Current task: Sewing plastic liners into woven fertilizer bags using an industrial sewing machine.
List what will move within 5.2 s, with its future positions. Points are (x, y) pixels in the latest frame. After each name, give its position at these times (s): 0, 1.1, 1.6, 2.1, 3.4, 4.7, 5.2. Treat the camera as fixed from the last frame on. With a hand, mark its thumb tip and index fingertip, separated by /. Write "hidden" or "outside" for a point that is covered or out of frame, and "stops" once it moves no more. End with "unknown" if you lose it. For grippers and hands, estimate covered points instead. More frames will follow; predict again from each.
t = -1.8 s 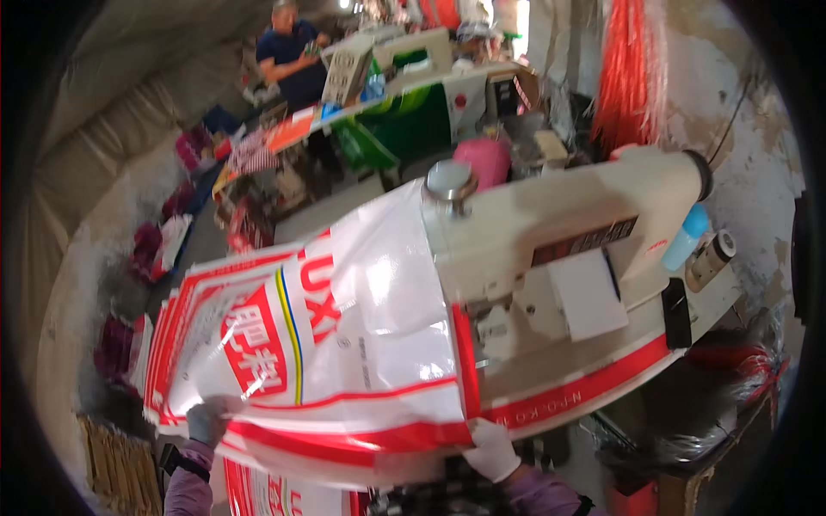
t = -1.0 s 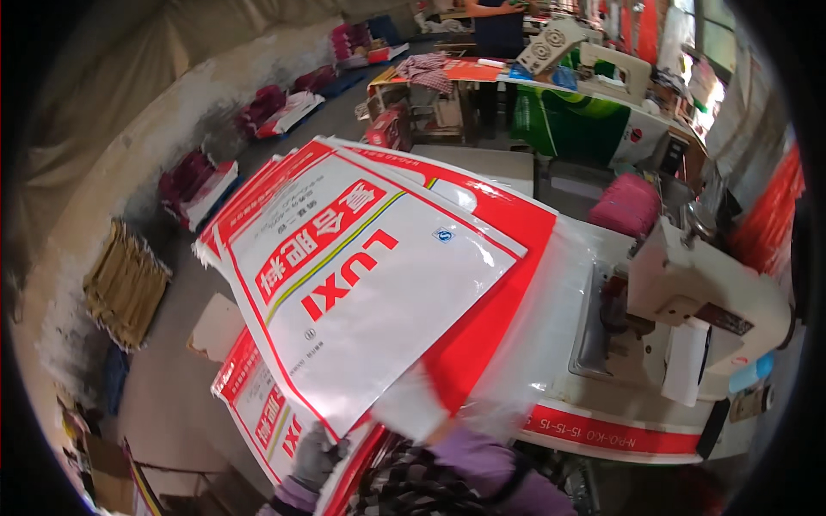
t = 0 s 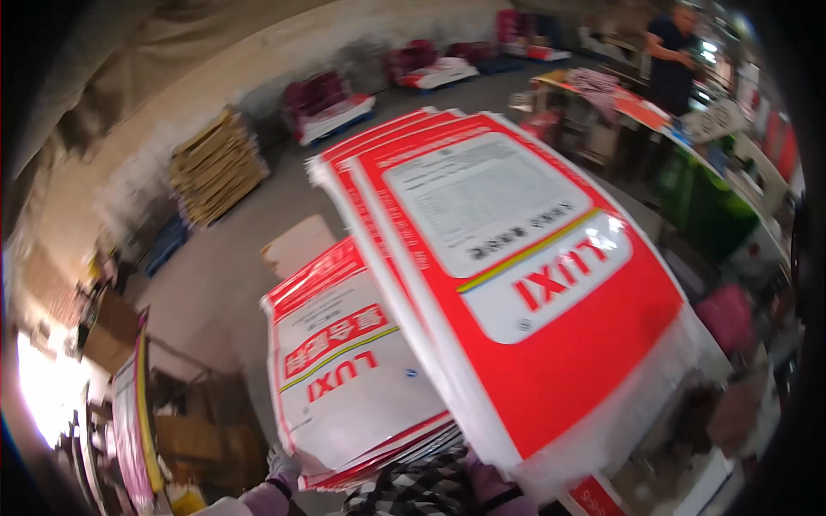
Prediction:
red and white LUXI woven bag with liner: (348, 364) (510, 483) stops
red and white LUXI woven bag with liner: (529, 261) (524, 266) (511, 256) (514, 265) (500, 322) (573, 321) (563, 325)
left hand: (292, 453)/(287, 447) (554, 413)/(559, 418) (524, 408)/(511, 401) (504, 438)/(498, 431) (580, 184)/(589, 178) (491, 499)/(481, 493) outside
right hand: (469, 430)/(471, 414) (581, 453)/(586, 455) (524, 433)/(526, 427) (512, 417)/(516, 411) (550, 498)/(560, 476) (570, 454)/(588, 453) (583, 473)/(614, 466)

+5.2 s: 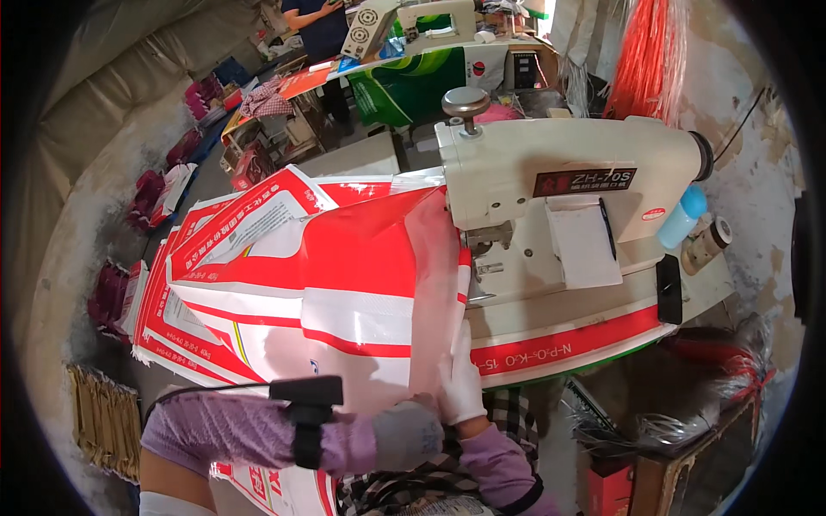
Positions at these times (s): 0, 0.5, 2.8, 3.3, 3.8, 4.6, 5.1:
red and white LUXI woven bag with liner: (323, 290) (391, 233) (322, 262) (355, 252) (324, 254) (166, 404) (221, 459)
left hand: (413, 455)/(405, 443) (454, 425)/(453, 411) (430, 283)/(438, 282) (478, 357)/(478, 316) (249, 364)/(255, 347) outside outside
right hand: (435, 360)/(468, 327) (476, 295)/(475, 299) (431, 437)/(427, 431) (457, 436)/(452, 434) (444, 411)/(449, 396) (292, 367)/(275, 345) (368, 407)/(352, 398)

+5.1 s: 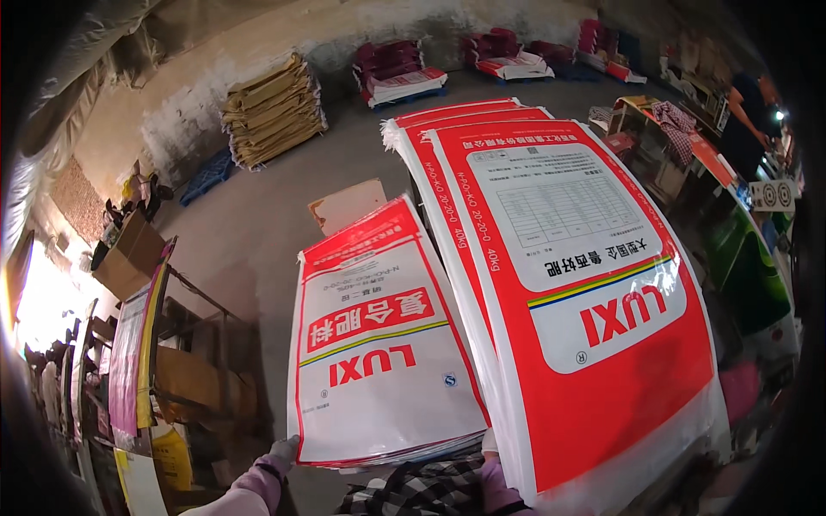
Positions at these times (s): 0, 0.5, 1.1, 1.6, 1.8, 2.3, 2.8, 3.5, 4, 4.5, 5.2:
red and white LUXI woven bag with liner: (374, 342) (522, 450) stops
red and white LUXI woven bag with liner: (587, 277) (587, 277) (575, 259) (579, 259) (579, 256) (587, 252) (569, 249) (536, 275) (543, 297) (532, 281) (553, 363)
left hand: (294, 434)/(299, 439) (415, 426)/(423, 404) (589, 469)/(591, 465) (596, 463)/(600, 464) (596, 459)/(600, 456) (606, 442)/(611, 436) (564, 421)/(552, 419) (404, 427)/(414, 425) (443, 420)/(434, 414) (384, 383)/(402, 372) (683, 438)/(685, 442)
right hand: (492, 430)/(497, 412) (449, 434)/(448, 431) (603, 487)/(602, 487) (600, 464)/(601, 461) (603, 471)/(594, 464) (585, 461)/(588, 461) (544, 475)/(554, 468) (635, 440)/(640, 440) (657, 477)/(671, 469) (653, 471)/(667, 448) outside

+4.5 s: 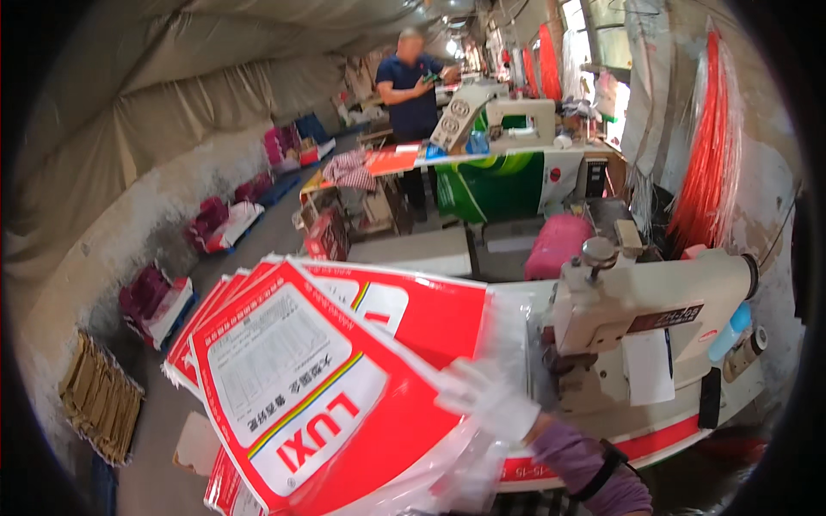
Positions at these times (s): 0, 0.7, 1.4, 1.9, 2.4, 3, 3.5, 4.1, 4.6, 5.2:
red and white LUXI woven bag with liner: (323, 393) (409, 417) (434, 366) (388, 362) (408, 375) (411, 382) (403, 369) (387, 366) (383, 362) (382, 360)
left hand: outside/(259, 511) (512, 347)/(521, 345) (514, 449)/(516, 439) outside outside (480, 464)/(482, 460) (560, 508)/(549, 505) (519, 514)/(499, 486) outside/(515, 515) (519, 513)/(511, 513)
right hand: (465, 413)/(448, 396) outside (537, 497)/(539, 480) (445, 482)/(451, 467) (494, 507)/(501, 480) (513, 512)/(538, 472) (525, 434)/(529, 432) (537, 465)/(550, 444) (533, 443)/(535, 429) (528, 455)/(524, 449)

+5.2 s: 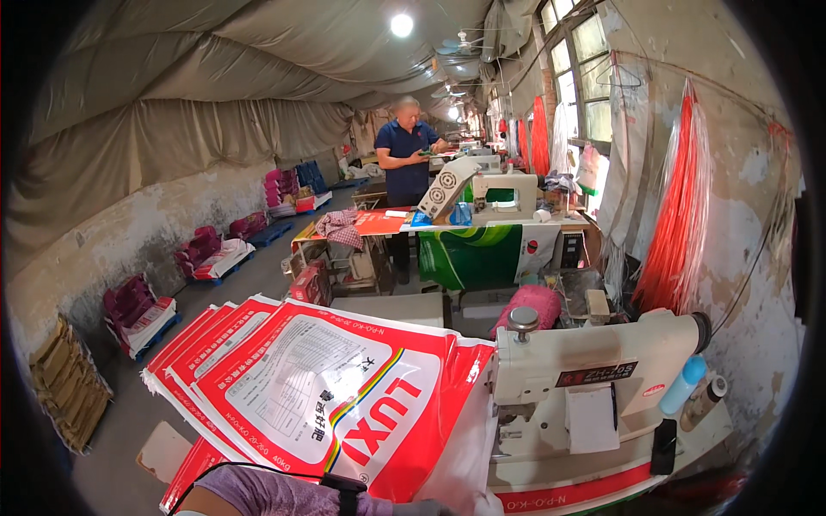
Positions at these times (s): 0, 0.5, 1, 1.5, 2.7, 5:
red and white LUXI woven bag with liner: (346, 397) (341, 395) (345, 398) (330, 396) (321, 416) (374, 422)
left hand: outside outside outside outside outside (445, 469)/(459, 451)

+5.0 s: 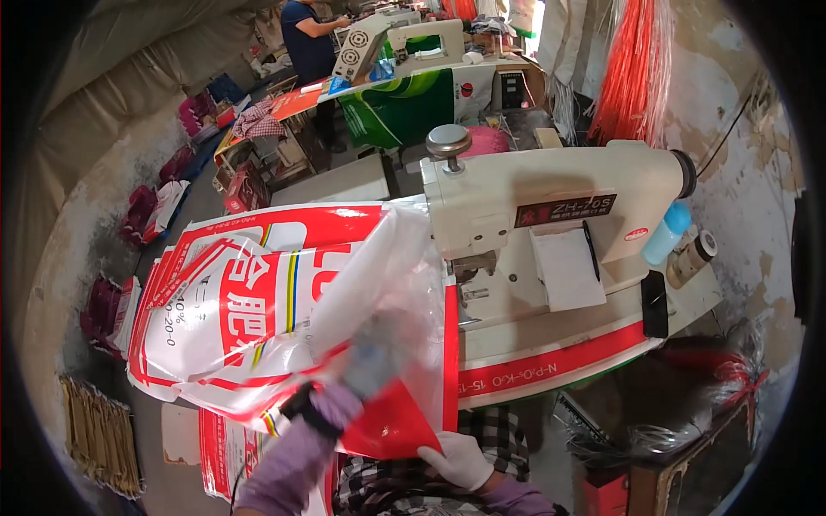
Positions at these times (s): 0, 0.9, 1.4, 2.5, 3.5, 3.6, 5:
red and white LUXI woven bag with liner: (297, 322) (297, 350) (296, 289) (276, 480) (247, 467) stops
red and white LUXI woven bag with liner: (290, 232) (290, 232) (290, 232) (290, 232) (227, 308) (227, 308) (191, 306)
left hand: (406, 353)/(415, 327) (441, 470)/(448, 437) (233, 384)/(232, 365) outside (369, 379)/(373, 380) (368, 381)/(371, 382) (320, 378)/(329, 383)
right hand: (419, 449)/(422, 447) (452, 450)/(453, 450) (393, 413)/(401, 405) (363, 434)/(352, 429) (382, 369)/(385, 369) (376, 368)/(379, 372) (325, 417)/(320, 408)

